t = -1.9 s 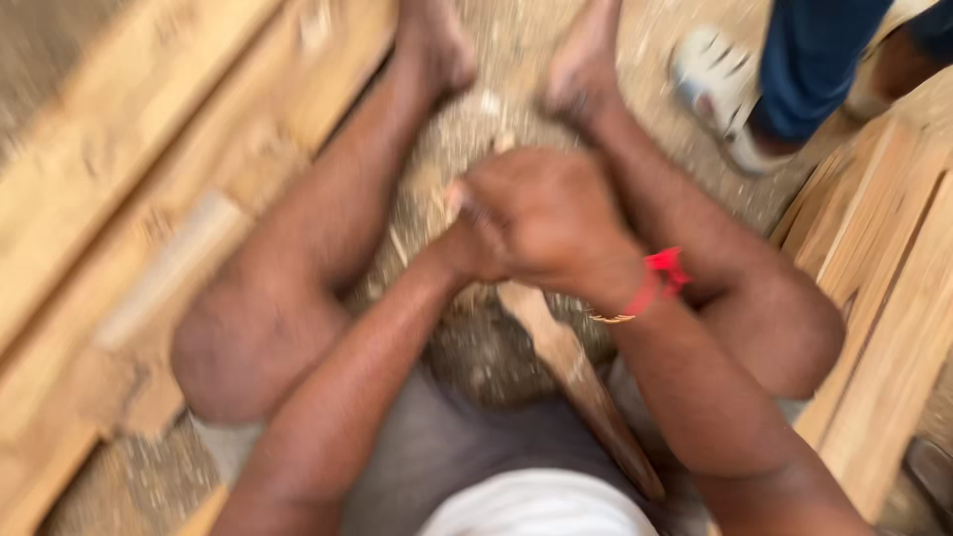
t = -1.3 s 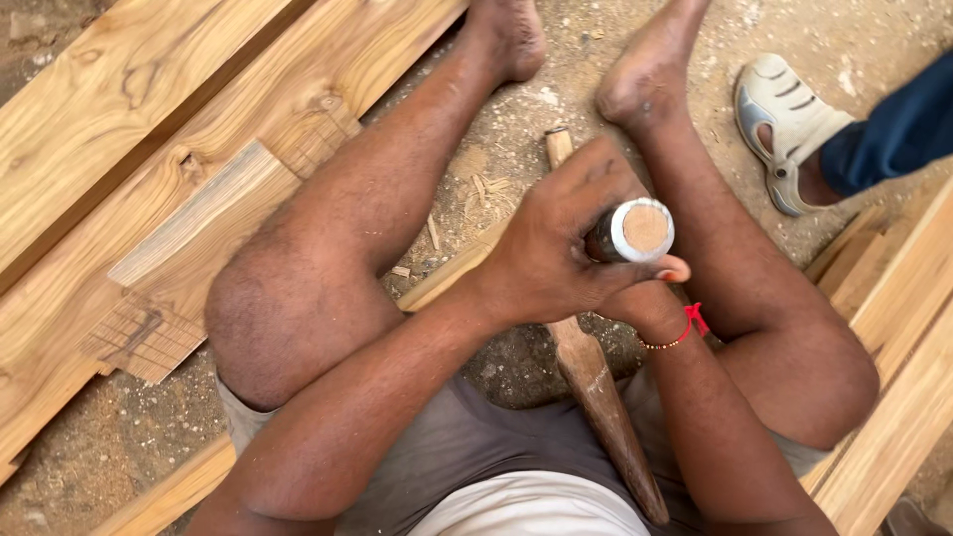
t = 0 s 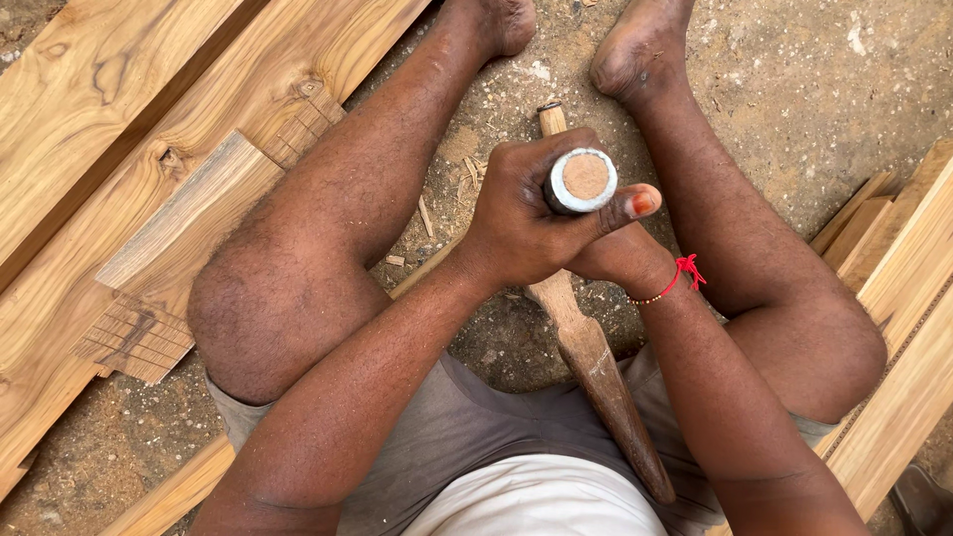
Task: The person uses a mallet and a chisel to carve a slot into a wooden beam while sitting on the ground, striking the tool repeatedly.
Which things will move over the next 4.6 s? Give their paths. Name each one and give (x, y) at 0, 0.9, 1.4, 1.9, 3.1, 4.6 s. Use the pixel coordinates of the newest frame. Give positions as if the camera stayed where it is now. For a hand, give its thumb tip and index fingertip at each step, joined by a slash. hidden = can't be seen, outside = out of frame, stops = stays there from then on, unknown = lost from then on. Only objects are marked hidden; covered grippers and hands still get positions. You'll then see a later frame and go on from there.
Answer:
wide chisel with blue neck and brown handle: (573, 185) hidden hidden hidden hidden (573, 161)
left hand: (647, 209)/(597, 201) (598, 257)/(590, 183) (604, 256)/(608, 198) (598, 255)/(599, 189) outside (607, 188)/(596, 155)
right hand: (535, 240)/(529, 202) (473, 239)/(497, 211) (492, 253)/(513, 226) (522, 236)/(536, 217) (489, 190)/(497, 190) (626, 161)/(618, 105)

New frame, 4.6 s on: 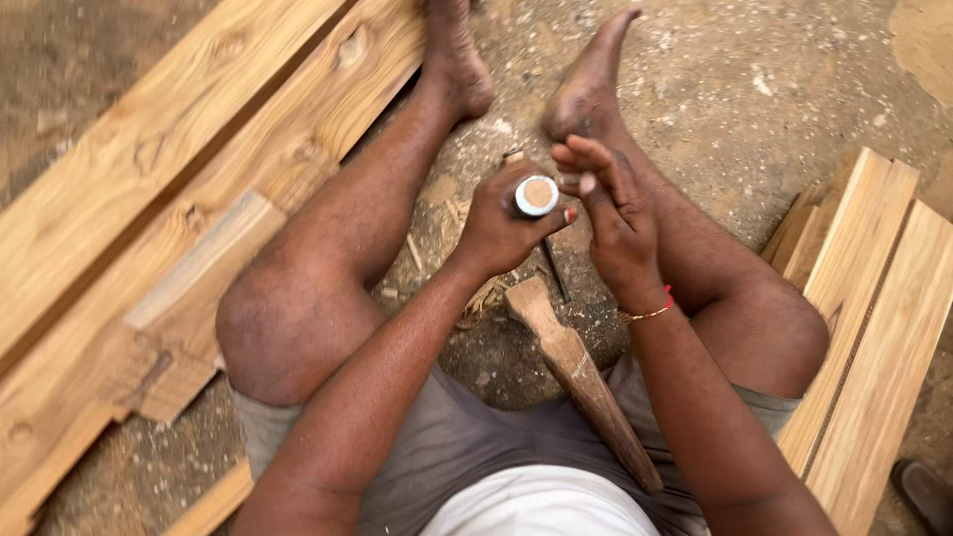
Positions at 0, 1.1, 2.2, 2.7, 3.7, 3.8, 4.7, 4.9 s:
wide chisel with blue neck and brown handle: (533, 199) (562, 303) (569, 312) (588, 281) (688, 258) (697, 248) (730, 232) (740, 234)
long wooden beam with mortise slots: (216, 503) (432, 286) (418, 296) (426, 293) (423, 301) (422, 300) (403, 292) (398, 289)
left hand: (564, 218)/(552, 193) (270, 484)/(253, 442) (251, 477)/(246, 455) (255, 480)/(251, 452) (268, 459)/(260, 443) (271, 460)/(254, 439) (283, 440)/(247, 392) (282, 418)/(251, 381)
right hand: (572, 191)/(557, 149) (521, 277)/(531, 265) (524, 285)/(538, 285) (537, 263)/(547, 256) (641, 241)/(663, 232) (649, 231)/(670, 226) (712, 197)/(715, 200) (743, 167)/(733, 174)

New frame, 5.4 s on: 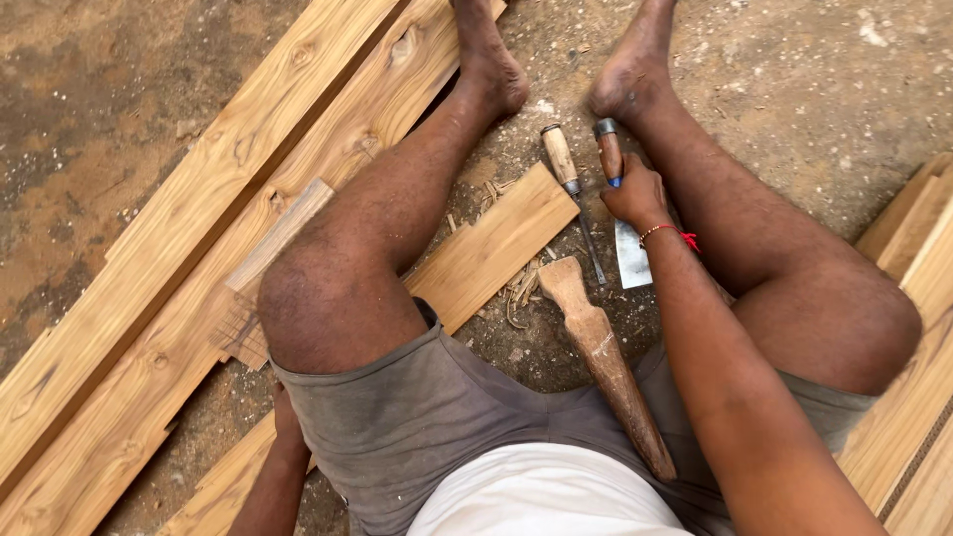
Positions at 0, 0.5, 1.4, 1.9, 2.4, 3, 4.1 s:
wide chisel with blue neck and brown handle: (619, 201) (630, 254) stops
short wooden board with tenon ends: (276, 250) (276, 250) (277, 255) (84, 253) (71, 63) (424, 109) (505, 120)
left hand: (342, 391)/(318, 364) (340, 395)/(323, 385) (254, 323)/(240, 343) outside outside outside (487, 45)/(458, 21)
right hand: (603, 189)/(620, 158) (566, 192)/(554, 148) (562, 195)/(556, 156) (565, 183)/(563, 157) (583, 177)/(577, 159) (600, 177)/(596, 160) (596, 177)/(589, 157)

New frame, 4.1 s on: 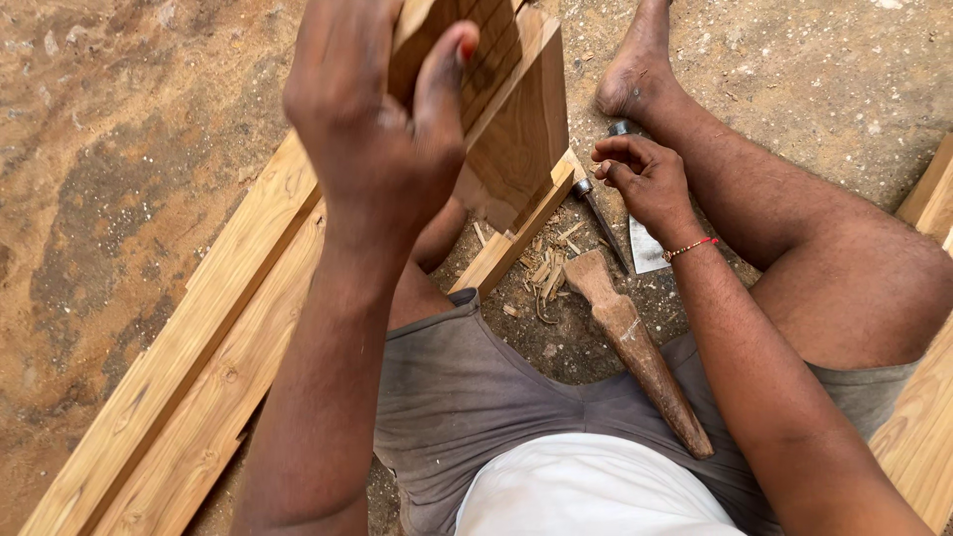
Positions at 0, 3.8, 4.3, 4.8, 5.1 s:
club-shaped wooden mallet: (636, 348) hidden (626, 158) (620, 178) (651, 279)
short wooden board with tenon ends: (499, 112) (519, 153) stops
left hand: (466, 42)/(439, 27) (527, 152)/(522, 143) (526, 165)/(515, 175) (520, 167)/(509, 166) (493, 203)/(476, 198)

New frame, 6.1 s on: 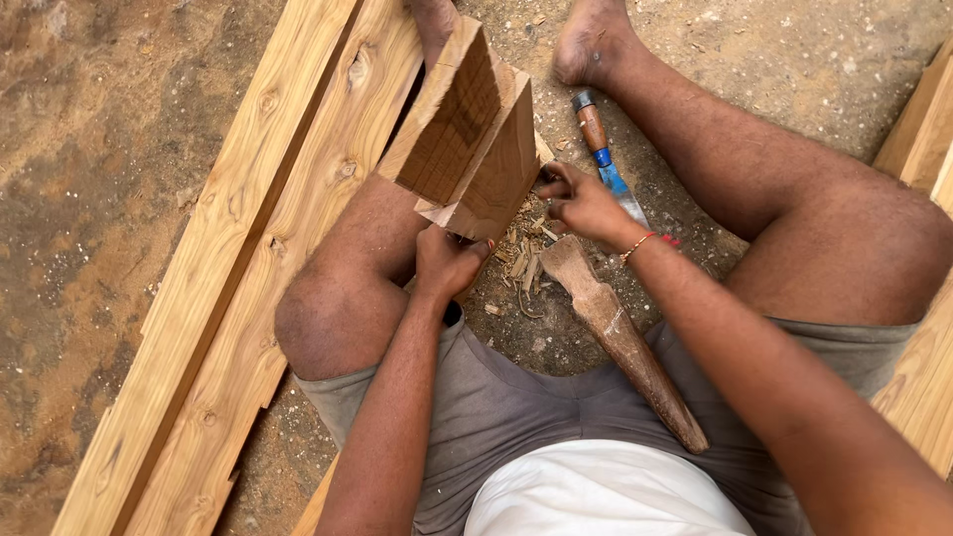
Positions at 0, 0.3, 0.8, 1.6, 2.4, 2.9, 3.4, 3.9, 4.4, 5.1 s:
wide chisel with blue neck and brown handle: (606, 164) (606, 164) (606, 164) (610, 154) (580, 183) (631, 182) stops
narrow chisel with pale wooden handle: (543, 153) (543, 153) (543, 153) (592, 163) (573, 190) (600, 180) stops
short wooden board with tenon ends: (476, 149) (476, 149) (476, 149) (476, 149) (484, 127) (469, 137) (425, 119) (408, 129) (391, 41) outside
left hand: (488, 243)/(477, 227) (494, 240)/(480, 220) (492, 234)/(482, 219) (490, 239)/(479, 217) (494, 220)/(478, 201) (491, 194)/(466, 189) (462, 188)/(430, 162) (450, 192)/(423, 177) (431, 161)/(391, 136) outside
right hand: (548, 208)/(544, 171) (523, 209)/(531, 158) (552, 186)/(541, 143) (600, 182)/(606, 175) outside (560, 94)/(545, 78) (494, 30)/(459, 26) (464, 46)/(450, 17) (442, 0)/(412, 9) outside

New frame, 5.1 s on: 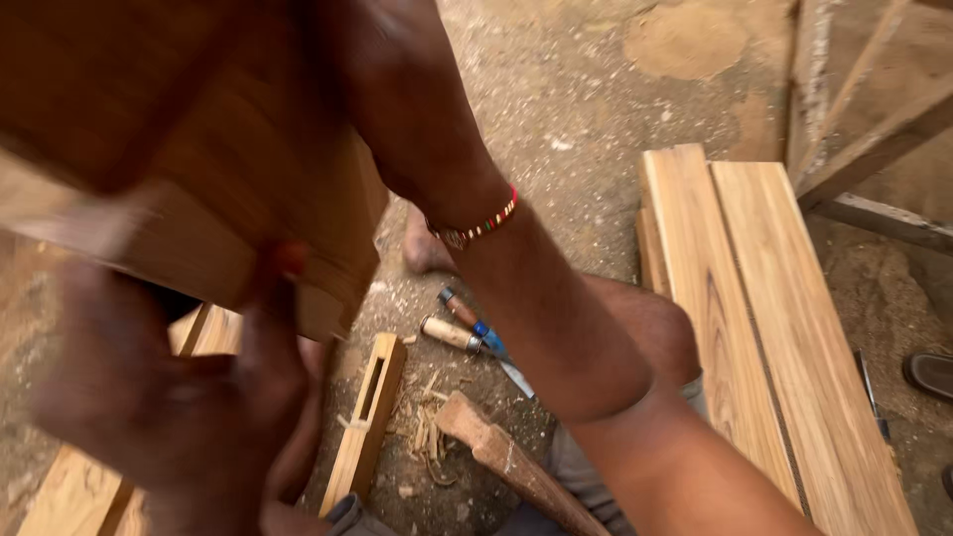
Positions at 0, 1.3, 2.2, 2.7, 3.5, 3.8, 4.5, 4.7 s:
long wooden beam with mortise slots: (357, 454) (357, 454) (346, 487) (374, 384) (364, 391) (348, 389) (392, 386) (372, 388)
short wooden board with tenon ends: (216, 156) (771, 338) (715, 420) (715, 420) hidden hidden hidden hidden
left hand: (287, 296)/(223, 284) (259, 241)/(242, 235) (173, 232)/(157, 227) (180, 228)/(168, 224) (200, 243)/(187, 238) (200, 241)/(186, 240) (240, 237)/(231, 249) (271, 228)/(256, 236)
right hand: (326, 43)/(316, 30) (806, 461)/(806, 486) (571, 478)/(567, 468) (497, 429)/(488, 419) (405, 318)/(376, 313) (368, 319)/(359, 315) (434, 315)/(406, 304) (476, 332)/(480, 312)

